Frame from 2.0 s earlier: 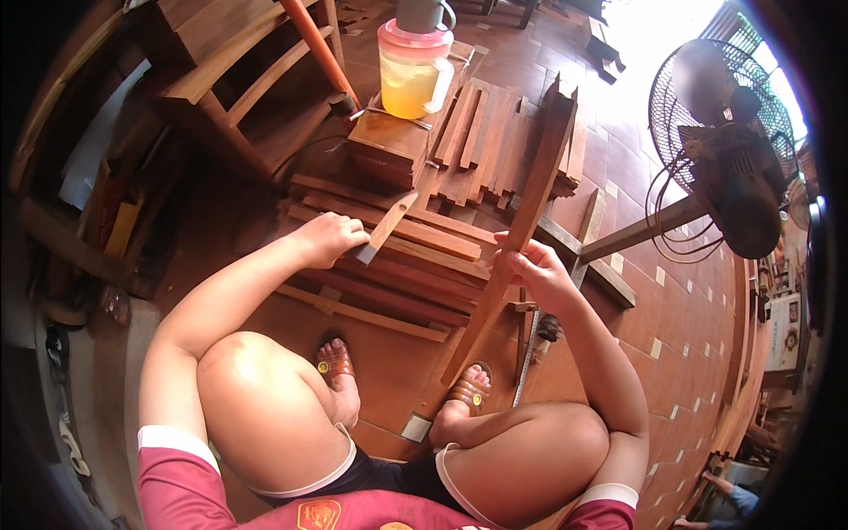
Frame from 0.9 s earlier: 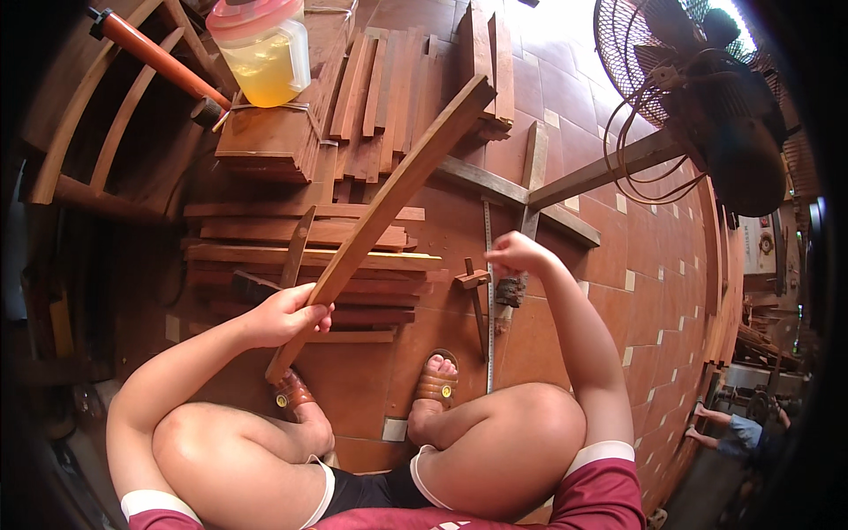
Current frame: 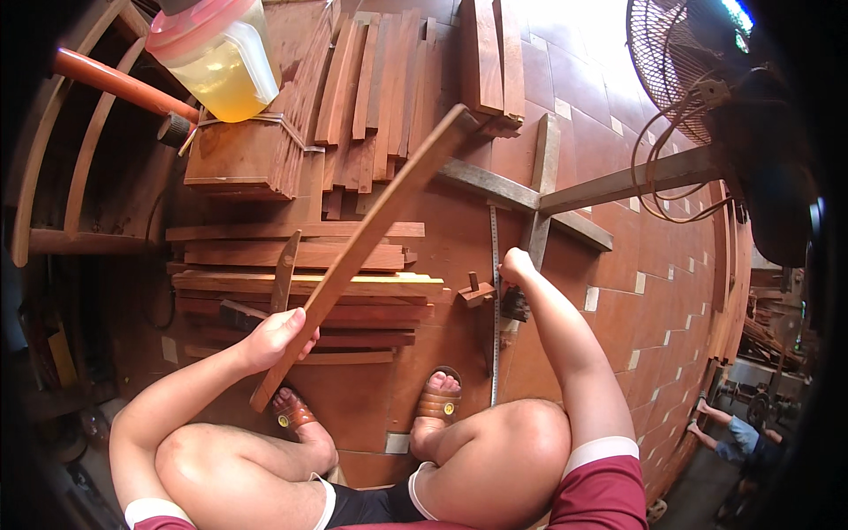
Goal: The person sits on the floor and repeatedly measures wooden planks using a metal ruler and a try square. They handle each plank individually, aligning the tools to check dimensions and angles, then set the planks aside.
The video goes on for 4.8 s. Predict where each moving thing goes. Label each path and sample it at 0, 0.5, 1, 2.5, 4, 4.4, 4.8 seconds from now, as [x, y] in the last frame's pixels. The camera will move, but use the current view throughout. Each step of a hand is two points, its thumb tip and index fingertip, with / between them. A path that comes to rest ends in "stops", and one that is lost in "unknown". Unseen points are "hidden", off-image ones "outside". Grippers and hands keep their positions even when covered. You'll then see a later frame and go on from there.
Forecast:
long slightly curved wooden plank: [358, 252] [379, 266] [359, 278] [375, 285] [375, 318] [422, 290] [426, 296]
long metal ruler: [497, 305] [500, 290] [507, 249] [395, 252] [399, 257] [445, 238] [453, 239]
left hand: [301, 307]/[315, 338] [314, 315]/[323, 343] [302, 333]/[316, 358] [316, 364]/[338, 371] [338, 384]/[347, 388] [278, 351]/[316, 366] [310, 389]/[314, 384]
right hand: [503, 272]/[504, 276] [503, 262]/[506, 263] [515, 237]/[516, 238] [497, 225]/[498, 243] [437, 266]/[429, 255] [553, 213]/[546, 211] [565, 211]/[555, 208]

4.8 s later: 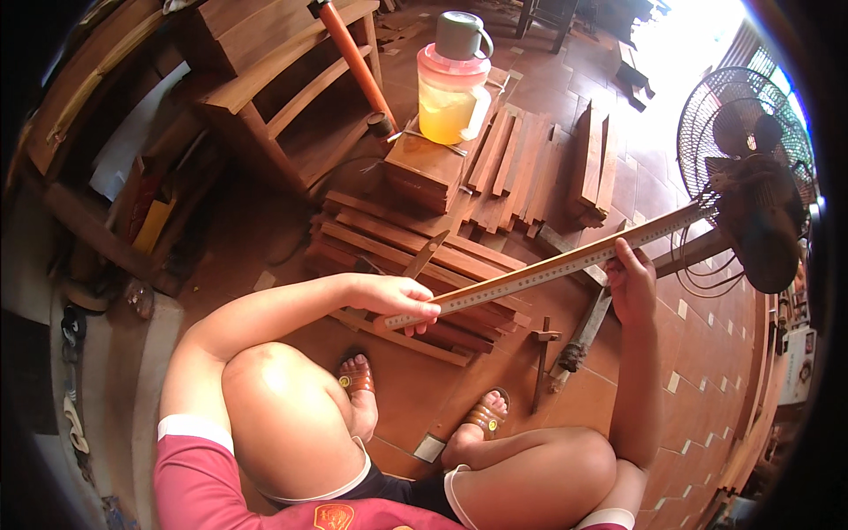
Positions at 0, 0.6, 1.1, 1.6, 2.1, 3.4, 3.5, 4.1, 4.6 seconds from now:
long slightly curved wooden plank: [541, 266] [482, 263] [447, 240] [439, 238] [440, 254] [450, 266] [450, 265] [460, 261] [451, 267]
long metal ruler: [546, 274] [491, 258] [456, 234] [447, 232] [446, 248] [457, 261] stops
left hand: [436, 315]/[427, 326] [488, 293]/[494, 266] [452, 215]/[449, 225] [431, 204]/[431, 218] [421, 211]/[422, 219] [416, 225]/[424, 230] [416, 224]/[425, 229] [418, 215]/[429, 222] [409, 211]/[416, 224]
right hand: [621, 238]/[616, 238] [487, 307]/[494, 295] [467, 336]/[478, 274] [494, 307]/[497, 280] [497, 307]/[502, 292] [512, 305]/[509, 294] [512, 304]/[510, 293] [513, 301]/[513, 289] [507, 307]/[505, 291]

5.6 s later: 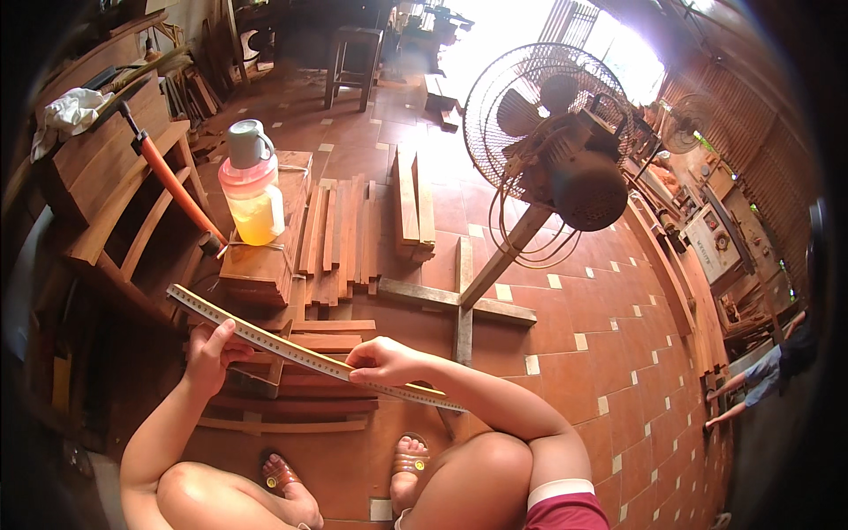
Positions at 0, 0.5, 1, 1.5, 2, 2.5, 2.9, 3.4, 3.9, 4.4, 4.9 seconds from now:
long slightly curved wooden plank: [307, 352] [289, 340] [284, 297] [286, 293] [281, 295] [275, 291] [287, 295] stops
long metal ruler: [306, 359] [291, 345] [283, 304] [284, 302] [282, 302] [276, 297] [288, 300] stops
left hand: [229, 320]/[241, 328] [202, 303]/[212, 318] [152, 292]/[165, 302] [153, 293]/[165, 301] [162, 297]/[174, 304] [185, 298]/[200, 302] [199, 303]/[214, 308] [200, 304]/[214, 307] [196, 305]/[211, 309] stops
right hand: [353, 379]/[351, 369] [395, 354]/[386, 343] [448, 306]/[427, 310] [442, 296]/[431, 304] [449, 286]/[437, 295] [470, 281]/[456, 290] [476, 282]/[464, 292] [476, 281]/[464, 290] [473, 284]/[462, 290] stops

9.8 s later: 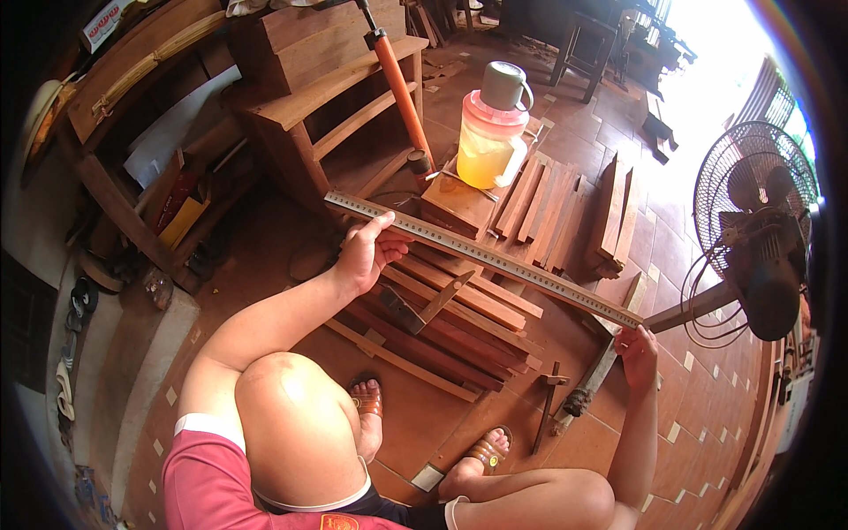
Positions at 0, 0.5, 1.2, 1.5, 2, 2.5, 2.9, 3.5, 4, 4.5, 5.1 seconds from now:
long slightly curved wooden plank: [484, 264] [484, 265] [484, 264] [484, 263] [444, 259] [471, 334] [478, 343] [460, 328] [444, 316] [388, 296] [379, 353]
long metal ruler: [485, 257] [485, 258] [485, 257] [485, 258] [450, 255] [483, 333] [491, 341] [540, 349] [648, 374] [660, 393] [657, 356]
left hand: [387, 214]/[401, 225] [388, 214]/[401, 226] [388, 214]/[400, 226] [388, 213]/[400, 225] [398, 210]/[403, 221] [487, 339]/[482, 326] [495, 351]/[486, 336] [467, 344]/[469, 331] [451, 318]/[448, 309] [341, 230]/[346, 236] [306, 312]/[313, 320]
right hand: [641, 326]/[628, 327] [641, 325]/[629, 327] [642, 326]/[628, 327] [642, 326]/[628, 327] [619, 335]/[612, 333] [528, 342]/[536, 337] [538, 326]/[553, 289] [594, 315]/[593, 307] [759, 341]/[759, 337] [764, 409]/[762, 405] [693, 417]/[691, 414]

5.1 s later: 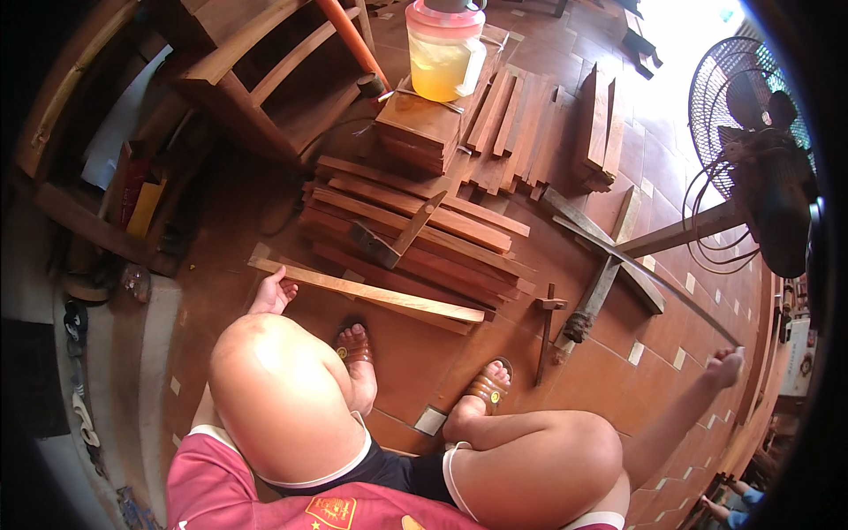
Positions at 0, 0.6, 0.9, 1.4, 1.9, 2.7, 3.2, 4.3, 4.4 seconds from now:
long slightly curved wooden plank: [364, 293] [372, 293] [369, 294] [371, 292] [381, 300] stops
wooden try square: [405, 238] [405, 238] [405, 238] [405, 238] [401, 241] [400, 240] [458, 233] [591, 171] [616, 160]
long metal ruler: [661, 281] [562, 287] [561, 292] [569, 298] stops
long light brown wooden plank: [423, 233] [423, 233] [423, 233] [423, 233] [423, 233] [422, 233] [427, 231] [458, 239] [469, 235]
left hand: [281, 264]/[289, 271] [290, 261]/[299, 267] [290, 261]/[298, 269] [298, 261]/[303, 265] [355, 242]/[354, 225] [373, 252]/[372, 243] [450, 222]/[451, 221] [392, 231]/[406, 221] [393, 235]/[408, 224]
right hand: [700, 349]/[698, 346] [611, 378]/[608, 384] [588, 397]/[585, 401] [572, 383]/[579, 387] [597, 338]/[616, 321] [509, 283]/[521, 278] [482, 303]/[484, 293] [605, 205]/[590, 207] [628, 200]/[611, 199]

